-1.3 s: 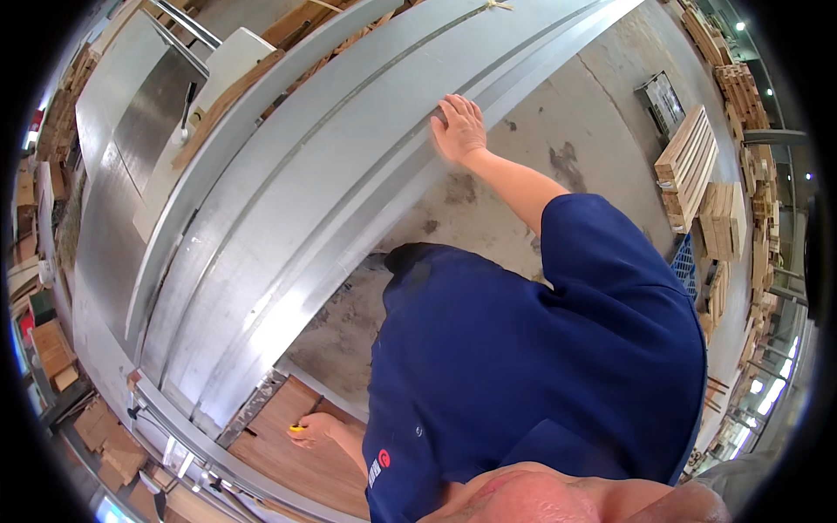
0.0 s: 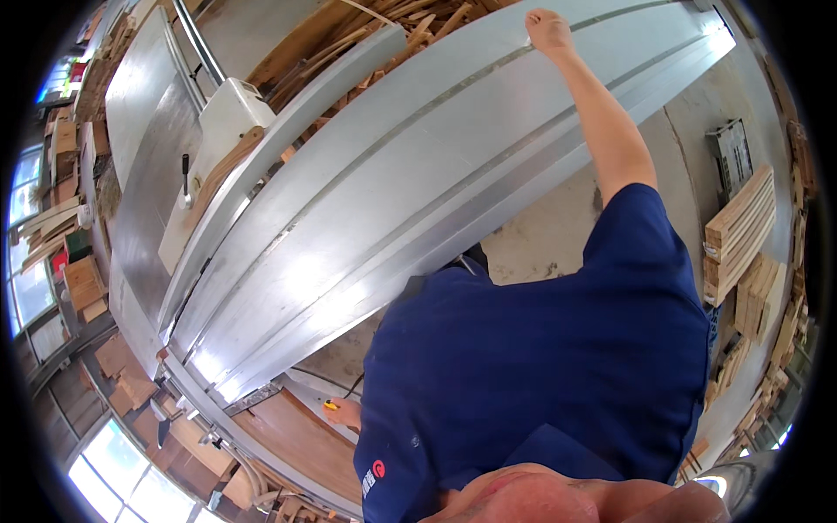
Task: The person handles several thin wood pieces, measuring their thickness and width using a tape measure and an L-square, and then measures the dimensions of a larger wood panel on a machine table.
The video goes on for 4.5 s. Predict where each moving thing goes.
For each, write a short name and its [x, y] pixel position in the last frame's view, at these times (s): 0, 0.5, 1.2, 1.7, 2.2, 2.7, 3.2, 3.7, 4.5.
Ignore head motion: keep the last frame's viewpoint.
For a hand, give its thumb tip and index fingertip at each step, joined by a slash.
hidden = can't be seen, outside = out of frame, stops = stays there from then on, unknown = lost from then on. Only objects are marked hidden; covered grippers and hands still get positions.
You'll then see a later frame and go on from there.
yellow tape measure: [331, 405] [346, 407] [343, 414] [300, 435] [238, 474] [248, 454] stops
left hand: [331, 399]/[323, 404] [347, 400]/[336, 407] [354, 413]/[335, 415] [390, 469]/[392, 474] [400, 470]/[408, 475] [399, 470]/[406, 476] [397, 470]/[403, 477] [392, 467]/[402, 472] outside
right hand: [520, 20]/[526, 17] [415, 8]/outside [346, 410]/[336, 397] [296, 434]/[298, 429] [238, 470]/[234, 473] [248, 446]/[247, 452] [243, 447]/[241, 450] [288, 442]/[281, 442] [328, 439]/[316, 437]

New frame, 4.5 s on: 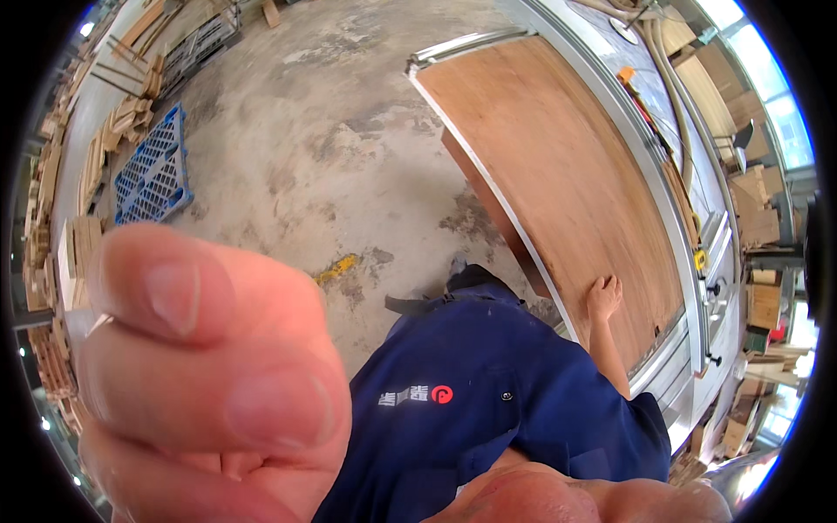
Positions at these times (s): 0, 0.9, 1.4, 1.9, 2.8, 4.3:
eyeglasses with black arms: hidden hidden outside outside [638, 85] hidden
right hand: [602, 279]/[614, 276] [424, 84]/[426, 68] [421, 73]/[427, 64] [418, 83]/[422, 74] [588, 208]/[602, 209] [431, 42]/[438, 34]

